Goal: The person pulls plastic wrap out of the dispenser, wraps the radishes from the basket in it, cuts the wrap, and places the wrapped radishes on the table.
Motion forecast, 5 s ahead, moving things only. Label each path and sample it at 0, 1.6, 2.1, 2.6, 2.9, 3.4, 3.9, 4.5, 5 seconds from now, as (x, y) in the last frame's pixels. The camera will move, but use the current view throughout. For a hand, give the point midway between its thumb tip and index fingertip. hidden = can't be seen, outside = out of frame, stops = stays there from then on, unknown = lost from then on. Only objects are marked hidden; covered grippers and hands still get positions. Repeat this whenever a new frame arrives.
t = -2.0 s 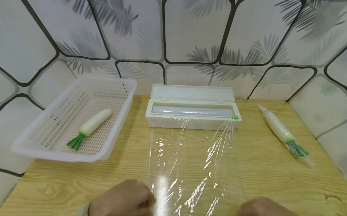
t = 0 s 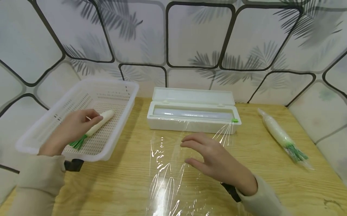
white radish with green stalks: (98, 124) (98, 124) (100, 113) (102, 104) (102, 100) (119, 102) (141, 118) (171, 135) (187, 145)
right hand: (182, 153) (160, 170) (159, 171) (166, 163) (179, 148) (198, 134) (211, 132) (210, 134) (202, 143)

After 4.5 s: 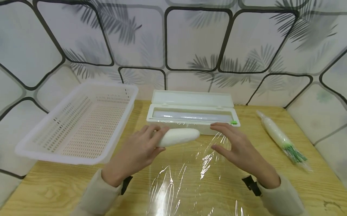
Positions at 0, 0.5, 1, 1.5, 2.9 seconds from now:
white radish with green stalks: (170, 137) (186, 147) (189, 149) (194, 165) (191, 170)
left hand: (167, 139) (182, 149) (180, 150) (175, 164) (175, 172)
right hand: (209, 136) (201, 145) (207, 150) (212, 167) (206, 172)

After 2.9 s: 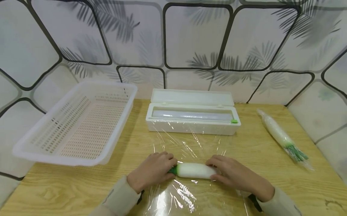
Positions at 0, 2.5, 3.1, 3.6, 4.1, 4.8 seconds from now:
clear plastic wrap sheet: (192, 168) (194, 167) (194, 157) (194, 154) (193, 153) (193, 156)
left hand: (175, 172) (149, 204) (153, 172) (153, 153) (154, 143) (155, 158)

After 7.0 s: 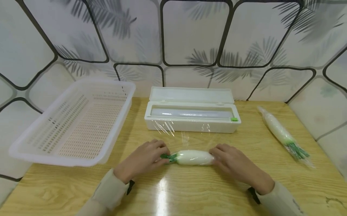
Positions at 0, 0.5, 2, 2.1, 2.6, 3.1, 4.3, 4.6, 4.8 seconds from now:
white radish with green stalks: (190, 157) (190, 154) (189, 140) (189, 138) (188, 139) (190, 146) stops
clear plastic wrap sheet: (191, 149) (191, 147) (190, 138) (190, 137) (190, 137) (193, 140) stops
left hand: (168, 159) (167, 153) (167, 136) (167, 136) (167, 136) (165, 130) (165, 133) stops
right hand: (210, 158) (211, 155) (209, 139) (208, 138) (210, 135) (233, 122) (233, 120) (233, 118) (230, 119)

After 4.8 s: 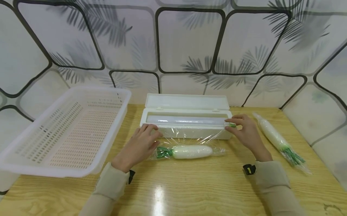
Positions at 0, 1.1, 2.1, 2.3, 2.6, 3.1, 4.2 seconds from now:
left hand: (161, 140) (191, 129) (233, 124) (233, 126) (232, 126) (227, 126) (159, 125)

